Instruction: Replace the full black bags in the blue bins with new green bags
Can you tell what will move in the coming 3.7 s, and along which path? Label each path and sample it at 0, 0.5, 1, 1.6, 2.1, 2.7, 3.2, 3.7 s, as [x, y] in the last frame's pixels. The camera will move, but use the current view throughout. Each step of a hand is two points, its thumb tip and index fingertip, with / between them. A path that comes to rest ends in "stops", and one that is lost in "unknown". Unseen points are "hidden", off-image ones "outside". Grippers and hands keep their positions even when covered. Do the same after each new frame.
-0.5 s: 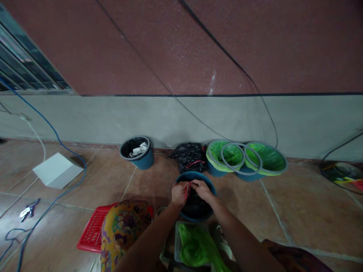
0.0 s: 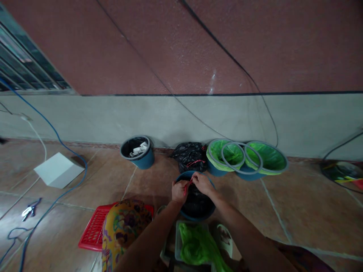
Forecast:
left hand: [189, 183]/[191, 186] [189, 184]/[191, 187] [180, 187]/[182, 190] [184, 178]/[186, 185] [194, 186]/[194, 187] [191, 186]/[191, 186] [190, 188]/[191, 187] [188, 185]/[192, 183]
right hand: [193, 178]/[192, 180] [194, 179]/[193, 181] [203, 185]/[200, 188] [203, 183]/[199, 185] [188, 176]/[184, 174] [194, 183]/[192, 185] [197, 187]/[195, 188] [192, 184]/[187, 184]

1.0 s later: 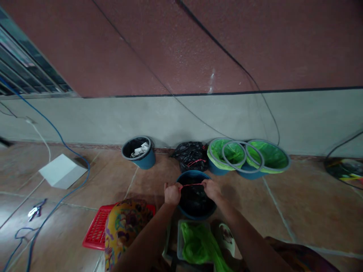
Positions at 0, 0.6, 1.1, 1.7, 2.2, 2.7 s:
left hand: [181, 186]/[183, 190] [185, 177]/[186, 184] [194, 186]/[195, 186] [192, 185]/[192, 186] [191, 187]/[192, 186] [188, 184]/[192, 183]
right hand: [204, 184]/[201, 187] [203, 182]/[200, 184] [188, 175]/[184, 173] [195, 182]/[193, 185] [198, 186]/[196, 187] [193, 183]/[188, 183]

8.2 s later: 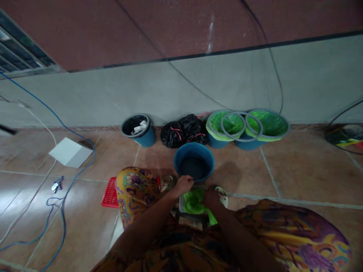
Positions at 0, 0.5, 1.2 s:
green plastic bag: [200, 204] [203, 199] [206, 159]
left hand: [192, 182]/[194, 181] [195, 188]/[200, 175] [173, 157]/[175, 156]
right hand: [203, 201]/[203, 197] [204, 181]/[205, 183] [238, 149]/[237, 150]

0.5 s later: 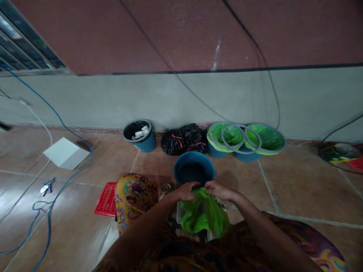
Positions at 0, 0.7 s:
green plastic bag: [204, 212] [209, 171]
left hand: [196, 199]/[201, 186] [175, 166]/[177, 165]
right hand: [205, 192]/[206, 194] [240, 162]/[238, 162]

